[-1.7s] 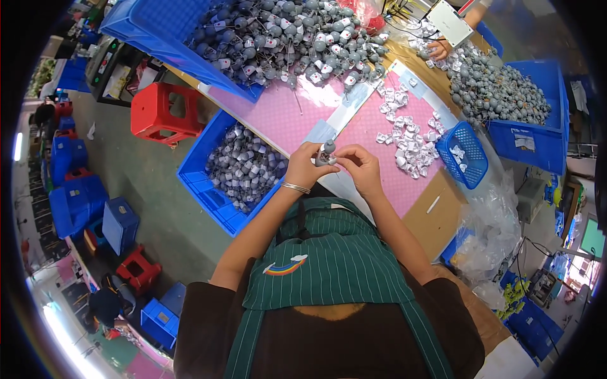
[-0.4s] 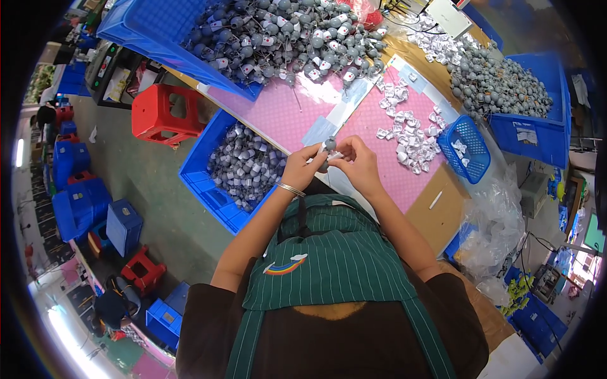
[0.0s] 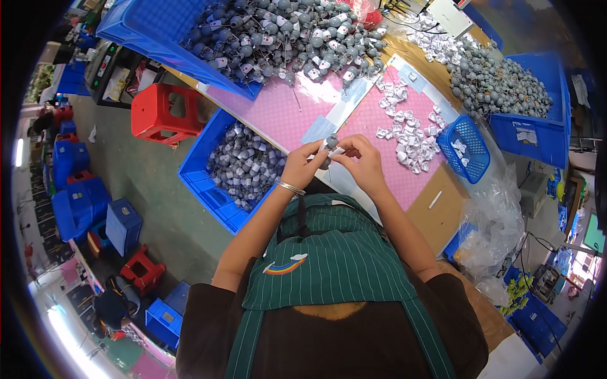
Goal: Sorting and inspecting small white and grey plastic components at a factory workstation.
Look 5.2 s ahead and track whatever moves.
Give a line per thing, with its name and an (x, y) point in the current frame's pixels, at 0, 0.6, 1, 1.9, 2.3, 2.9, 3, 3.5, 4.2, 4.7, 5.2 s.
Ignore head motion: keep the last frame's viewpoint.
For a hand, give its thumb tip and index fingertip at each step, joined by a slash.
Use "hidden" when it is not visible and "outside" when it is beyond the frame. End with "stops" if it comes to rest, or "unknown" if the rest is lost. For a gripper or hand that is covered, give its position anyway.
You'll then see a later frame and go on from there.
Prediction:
grey toy mouse with white shirt front: (328, 152) (329, 153) (325, 159) (327, 164) (325, 165) (321, 165) (306, 163) hidden hidden hidden hidden
small white plastic shirt piece: (338, 152) (334, 155) (330, 158) (332, 163) (330, 162) (323, 163) (307, 163) hidden hidden hidden hidden
grey toy mouse with white shirt front: hidden hidden hidden hidden hidden hidden hidden hidden hidden (324, 127) (333, 141)
small white plastic shirt piece: hidden hidden hidden hidden hidden hidden hidden hidden (378, 137) (351, 136) (341, 144)
left hand: (325, 153)/(329, 143) (326, 155)/(328, 143) (326, 174)/(329, 151) (329, 181)/(328, 159) (333, 180)/(328, 163) (322, 178)/(322, 163) (305, 175)/(301, 161) (280, 112)/(278, 111) (286, 77)/(281, 86) (317, 123)/(324, 121) (330, 150)/(330, 134)
right hand: (335, 158)/(340, 149) (333, 160)/(340, 151) (331, 162)/(332, 147) (334, 166)/(333, 156) (333, 165)/(334, 157) (324, 163)/(321, 156) (324, 165)/(324, 157) (382, 147)/(387, 142) (374, 141)/(382, 136) (350, 139)/(353, 134) (338, 152)/(344, 141)

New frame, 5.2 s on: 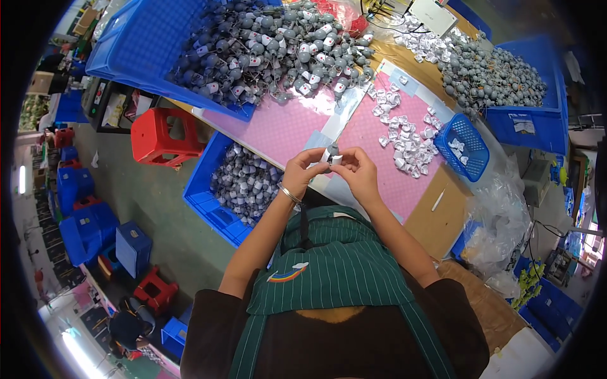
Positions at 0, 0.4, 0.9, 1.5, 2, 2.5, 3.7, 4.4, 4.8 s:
grey toy mouse with white shirt front: (329, 156) (328, 161) (322, 179) hidden hidden hidden hidden hidden hidden
small white plastic shirt piece: (337, 159) (334, 161) (324, 176) hidden hidden hidden hidden hidden hidden
grey toy mouse with white shirt front: hidden hidden hidden hidden hidden (311, 143) (319, 160) (323, 162) (327, 169)
small white plastic shirt piece: hidden hidden hidden hidden (374, 153) (342, 157) (329, 163) (330, 161) (330, 167)
left hand: (326, 166)/(325, 150) (325, 176)/(324, 156) (319, 189)/(322, 176) (275, 132)/(273, 125) (288, 99)/(273, 101) (314, 144)/(308, 139) (328, 176)/(314, 154) (332, 179)/(319, 157) (333, 186)/(326, 164)
right hand: (334, 168)/(340, 155) (333, 169)/(336, 154) (323, 179)/(323, 170) (377, 149)/(380, 137) (371, 156)/(375, 150) (343, 160)/(345, 152) (329, 168)/(332, 157) (331, 168)/(335, 156) (329, 172)/(328, 161)

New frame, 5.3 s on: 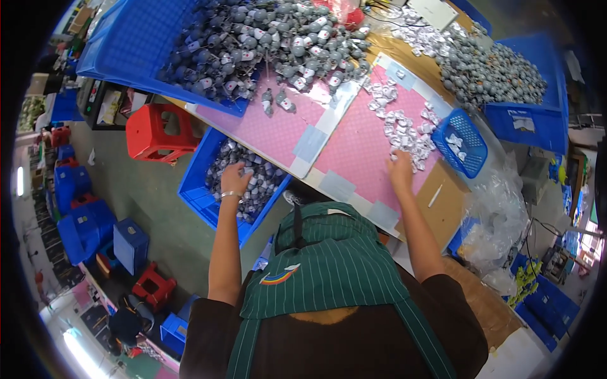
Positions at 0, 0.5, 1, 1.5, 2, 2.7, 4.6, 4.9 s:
grey toy mouse with white shirt front: (267, 102) (269, 95) (283, 131) (311, 149) (322, 167) (277, 166) hidden hidden
small white plastic shirt piece: hidden hidden (359, 149) (329, 150) (330, 160) (278, 165) hidden hidden
grey toy mouse with white shirt front: (285, 102) (285, 102) (285, 102) (285, 102) (285, 102) (285, 102) (325, 151) (328, 153)
left hand: (253, 172)/(246, 163) (274, 102)/(261, 98) (290, 145)/(282, 128) (314, 161)/(307, 136) (322, 178)/(322, 149) (273, 177)/(270, 158) (321, 167)/(321, 144) (324, 170)/(325, 147)
right hand: (386, 161)/(392, 154) (395, 164)/(398, 157) (357, 152)/(361, 144) (331, 153)/(332, 142) (330, 165)/(332, 150) (336, 162)/(339, 151) stops

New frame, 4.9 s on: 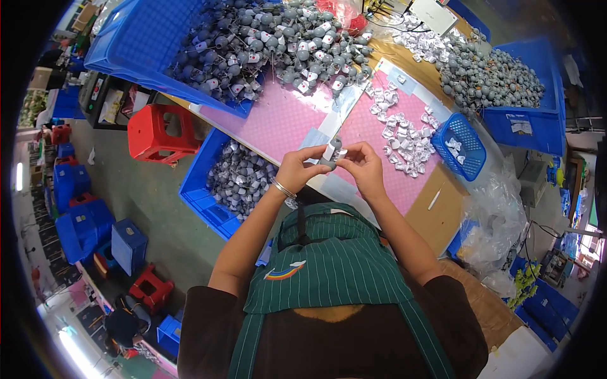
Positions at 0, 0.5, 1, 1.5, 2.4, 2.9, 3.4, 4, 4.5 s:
grey toy mouse with white shirt front: (331, 153) (331, 163) (328, 167) (259, 166) hidden hidden hidden hidden hidden
small white plastic shirt piece: (340, 154) (337, 162) (331, 164) (261, 164) hidden hidden hidden hidden hidden
grey toy mouse with white shirt front: hidden hidden hidden hidden hidden (298, 112) (318, 148) (326, 152) (328, 158)
small white plastic shirt piece: hidden hidden hidden hidden hidden (378, 155) (332, 150) (333, 153) (332, 158)
left hand: (327, 170)/(328, 147) (325, 175)/(330, 158) (324, 178)/(329, 161) (262, 173)/(259, 160) (282, 78)/(275, 84) (302, 111)/(298, 106) (326, 161)/(320, 146) (336, 171)/(323, 157) (338, 175)/(330, 166)
right hand: (340, 161)/(345, 151) (335, 168)/(333, 151) (330, 167)/(329, 157) (351, 163)/(354, 156) (384, 158)/(385, 151) (380, 158)/(380, 153) (332, 156)/(334, 147) (337, 158)/(338, 148) (333, 161)/(328, 151)

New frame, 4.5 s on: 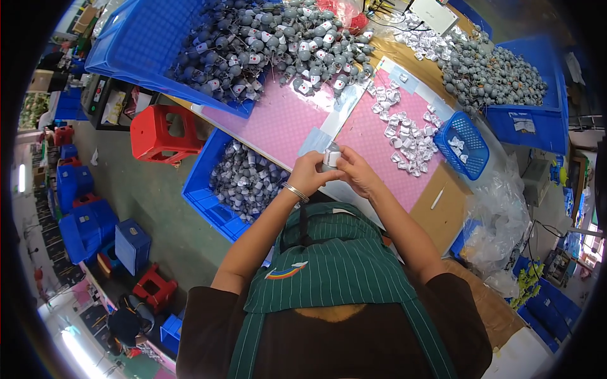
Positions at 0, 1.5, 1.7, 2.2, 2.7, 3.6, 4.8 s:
grey toy mouse with white shirt front: hidden (298, 109) (306, 123) (325, 147) (331, 151) (333, 160) hidden
small white plastic shirt piece: hidden (371, 150) (358, 146) (335, 148) (338, 150) (336, 157) hidden
left hand: (340, 175)/(332, 167) (295, 107)/(294, 107) (305, 132)/(305, 127) (330, 165)/(324, 142) (334, 168)/(329, 147) (334, 175)/(334, 155) (257, 59)/(259, 56)
right hand: (335, 161)/(330, 152) (376, 151)/(370, 151) (363, 146)/(358, 144) (336, 153)/(336, 143) (340, 159)/(344, 147) (338, 162)/(336, 151) (398, 168)/(403, 160)

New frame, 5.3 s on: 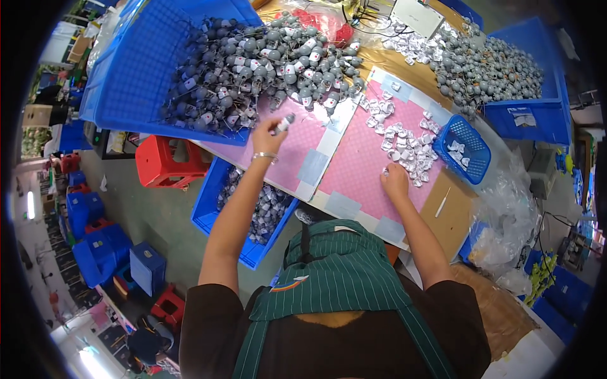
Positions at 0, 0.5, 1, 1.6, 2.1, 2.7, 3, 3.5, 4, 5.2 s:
grey toy mouse with white shirt front: (284, 124) (324, 165) (325, 175) (331, 180) (334, 188) (326, 180) (327, 183) (318, 193) hidden hidden
small white plastic shirt piece: (385, 171) (337, 168) (333, 176) (336, 181) (339, 184) (338, 180) (336, 182) (321, 193) hidden hidden
left hand: (284, 131)/(281, 120) (323, 175)/(320, 159) (328, 189)/(322, 169) (333, 195)/(327, 174) (331, 202)/(334, 181) (325, 196)/(321, 172) (327, 199)/(326, 174) (312, 204)/(314, 187) (250, 137)/(234, 118) (303, 135)/(298, 123)
right hand: (382, 175)/(387, 168) (342, 169)/(334, 159) (338, 182)/(335, 170) (340, 184)/(341, 171) (337, 192)/(334, 172) (337, 189)/(337, 176) (336, 189)/(339, 175) (323, 197)/(328, 180) (383, 176)/(386, 169) (405, 185)/(411, 175)

